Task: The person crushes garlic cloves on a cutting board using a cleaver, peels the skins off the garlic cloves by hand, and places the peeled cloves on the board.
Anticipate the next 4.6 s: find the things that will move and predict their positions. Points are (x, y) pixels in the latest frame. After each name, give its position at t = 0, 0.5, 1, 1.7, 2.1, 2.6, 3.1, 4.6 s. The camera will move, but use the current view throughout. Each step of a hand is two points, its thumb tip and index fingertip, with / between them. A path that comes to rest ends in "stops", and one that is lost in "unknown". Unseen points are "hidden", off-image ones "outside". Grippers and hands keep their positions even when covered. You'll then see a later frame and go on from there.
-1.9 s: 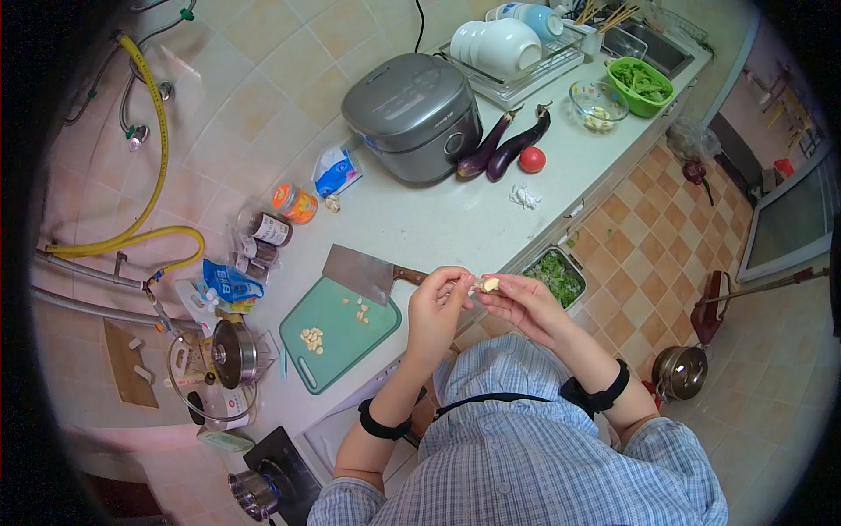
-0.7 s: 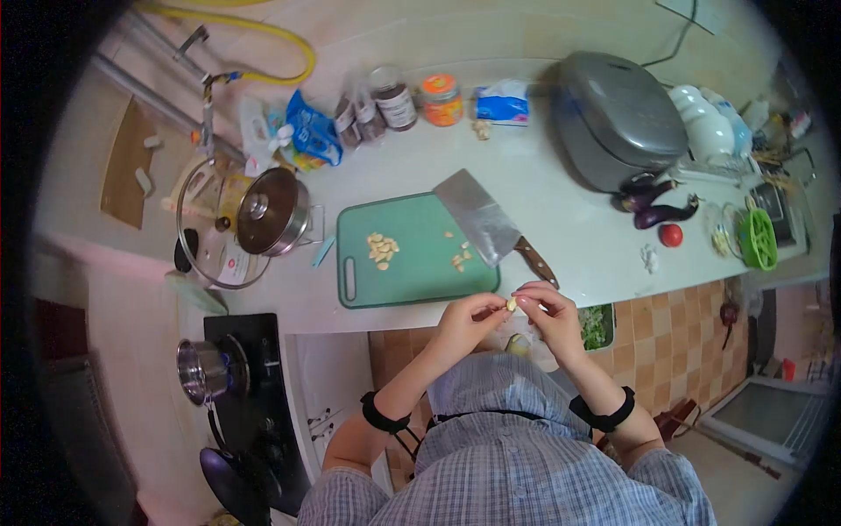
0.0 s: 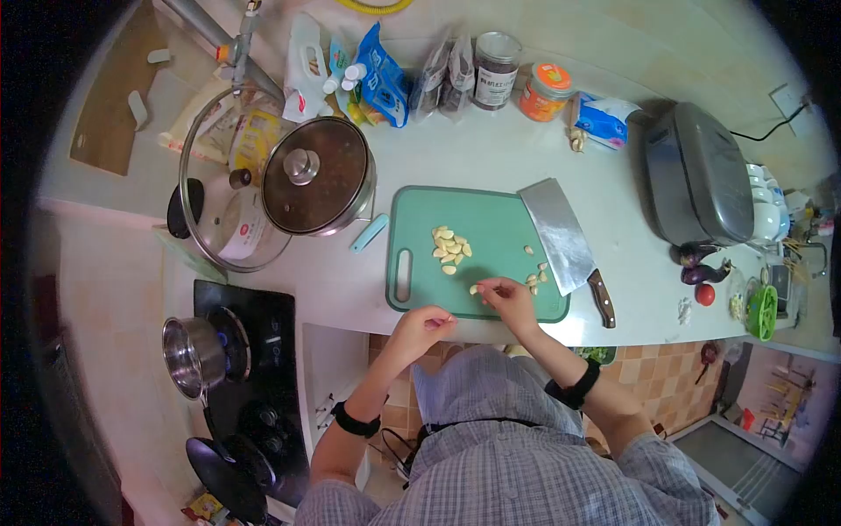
pale garlic clove: (473, 289) (461, 271) stops
plump garlic clove: (543, 276) (543, 276) (543, 276) (543, 276) (543, 276) (543, 276) hidden (638, 331)
left hand: (452, 324)/(452, 322) (475, 325)/(473, 321) (630, 372)/(633, 373) (694, 385)/(683, 385) (649, 389)/(663, 372) (598, 342)/(602, 327) (547, 290)/(548, 274) (660, 344)/(667, 329)
right hand: (481, 288)/(479, 288) (501, 299)/(503, 278) (640, 396)/(661, 378) (652, 399)/(652, 390) (705, 402)/(699, 386) (641, 403)/(660, 385) (635, 379)/(633, 382) (662, 341)/(659, 336)

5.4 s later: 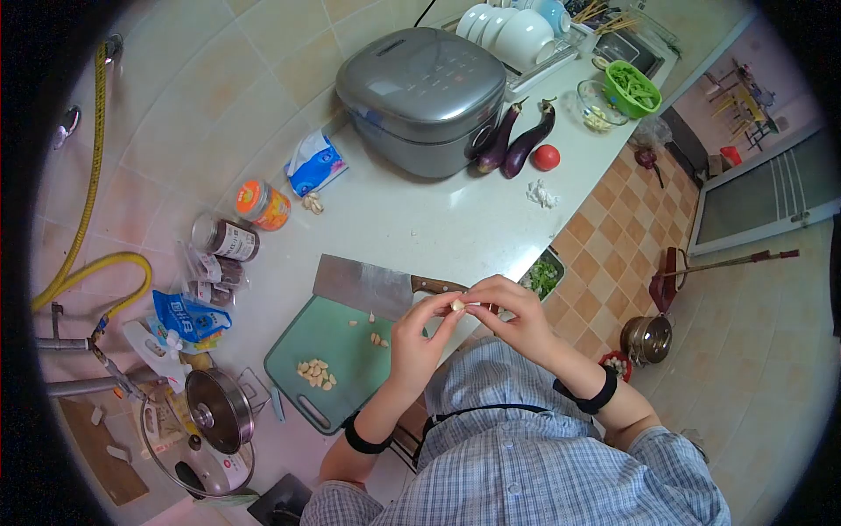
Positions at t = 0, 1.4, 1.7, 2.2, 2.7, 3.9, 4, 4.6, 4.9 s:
plump garlic clove: (456, 305) (472, 306) (476, 306) (472, 308) (478, 309) (480, 303) (481, 305) (491, 310) (498, 313)
left hand: (459, 313)/(457, 294) (474, 318)/(475, 294) (476, 320)/(475, 299) (473, 321)/(472, 301) (481, 321)/(482, 297) (480, 313)/(486, 294) (481, 314)/(487, 293) (490, 318)/(484, 306) (497, 321)/(498, 310)
right hand: (473, 311)/(466, 296) (489, 315)/(490, 299) (487, 315)/(484, 297) (489, 309)/(486, 294) (497, 309)/(486, 296) (501, 310)/(494, 296) (500, 310)/(495, 298) (507, 302)/(500, 293) (509, 302)/(502, 293)

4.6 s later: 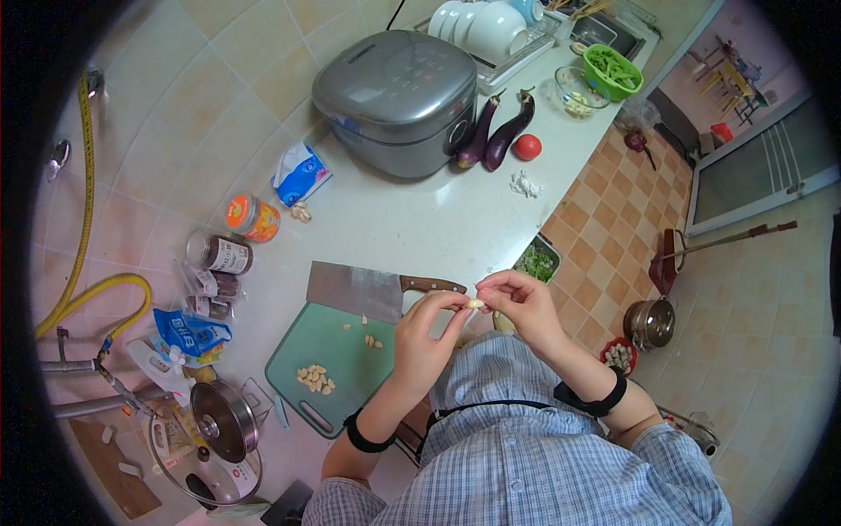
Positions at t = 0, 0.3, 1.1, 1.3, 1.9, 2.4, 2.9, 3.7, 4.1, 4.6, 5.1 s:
left hand: (469, 311)/(461, 299) (475, 313)/(474, 302) (482, 309)/(469, 279) (480, 308)/(469, 281) (470, 306)/(478, 292) (476, 313)/(477, 293) (476, 310)/(481, 292) (474, 312)/(466, 282) stops
right hand: (484, 294)/(478, 285) (487, 293)/(480, 285) (491, 292)/(491, 281) (498, 284)/(495, 274) (492, 305)/(487, 289) (493, 305)/(490, 295) stops

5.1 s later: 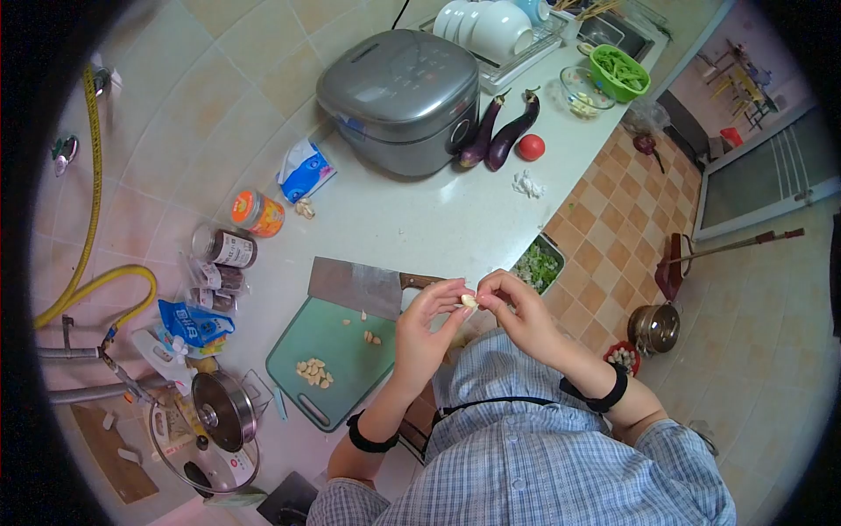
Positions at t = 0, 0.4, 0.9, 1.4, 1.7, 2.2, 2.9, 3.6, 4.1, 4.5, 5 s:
plump garlic clove: (469, 301) (465, 299) (461, 298) (468, 300) (467, 300) (466, 304) (471, 302) (434, 322) (363, 378) (337, 396) (313, 409)
left hand: (467, 308)/(463, 282) (461, 308)/(458, 286) (458, 308)/(459, 291) (465, 309)/(462, 294) (461, 308)/(460, 291) (462, 313)/(463, 297) (469, 310)/(469, 293) (434, 331)/(426, 316) (367, 385)/(356, 375) (341, 402)/(330, 393) (317, 417)/(307, 400)
right hand: (482, 300)/(481, 297) (479, 298)/(479, 295) (475, 303)/(473, 293) (478, 299)/(476, 294) (477, 301)/(477, 294) (476, 310)/(476, 304) (483, 305)/(480, 291) (443, 320)/(440, 313) (364, 373)/(356, 365) (338, 391)/(328, 386) (331, 396)/(332, 395)

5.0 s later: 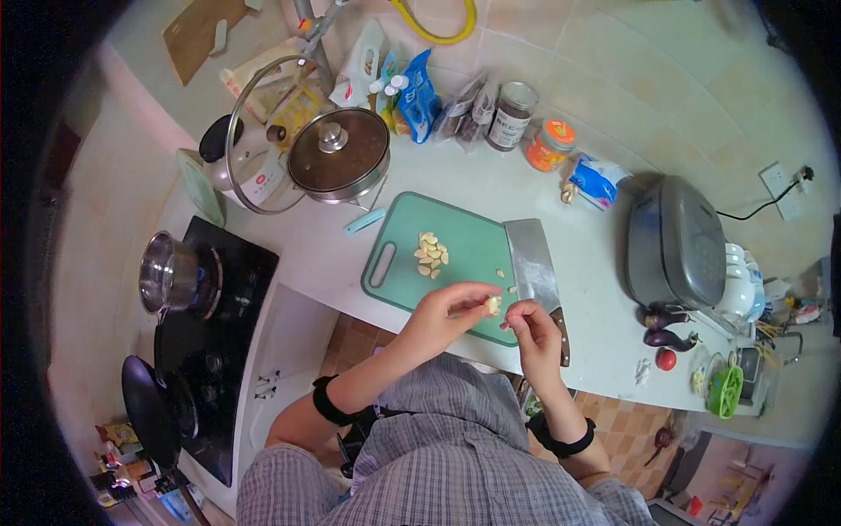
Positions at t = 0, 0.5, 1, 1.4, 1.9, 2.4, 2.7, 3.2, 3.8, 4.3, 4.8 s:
plump garlic clove: (493, 304) (486, 311) (487, 313) (459, 303) (459, 292) (493, 322) (496, 335) (467, 313) (428, 251) hidden hidden
left hand: (488, 311)/(495, 292) (482, 312)/(486, 300) (479, 317)/(482, 309) (455, 307)/(459, 297) (453, 289)/(459, 286) (491, 319)/(493, 316) (493, 331)/(496, 329) (465, 310)/(470, 309) (428, 253)/(429, 248) (494, 274)/(502, 264) (502, 286)/(508, 276)
right hand: (510, 317)/(508, 315) (496, 315)/(495, 312) (494, 313)/(492, 315) (471, 307)/(470, 311) (482, 310)/(479, 308) (501, 328)/(497, 324) (503, 339)/(497, 336) (510, 335)/(505, 330) (588, 410)/(593, 400) (599, 424)/(615, 413) (599, 422)/(602, 417)

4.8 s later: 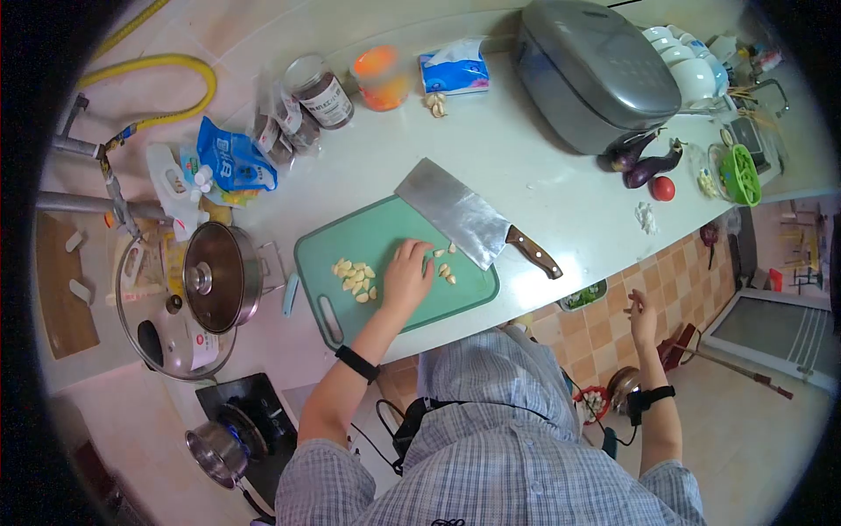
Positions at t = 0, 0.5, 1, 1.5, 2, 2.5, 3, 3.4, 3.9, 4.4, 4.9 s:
small garlic clove: (451, 279) (447, 287) (448, 287) (454, 293) (483, 309) (479, 313) (476, 315) (478, 311) (485, 306) (487, 303) (491, 314)
left hand: (432, 261)/(430, 248) (445, 287)/(446, 276) (449, 295)/(445, 284) (450, 297)/(449, 292) (479, 312)/(481, 310) (473, 320)/(477, 315) (470, 320)/(475, 318) (471, 319)/(472, 314) (476, 315)/(477, 304) (475, 309)/(480, 302) (487, 322)/(487, 311)
right hand: (632, 299)/(633, 291) (616, 289)/(620, 281) (599, 279)/(601, 289) (553, 288)/(551, 288) (488, 322)/(485, 304) (484, 328)/(479, 309) (483, 333)/(481, 313) (485, 326)/(481, 308) (495, 316)/(498, 302) (501, 312)/(506, 294) (506, 326)/(511, 288)

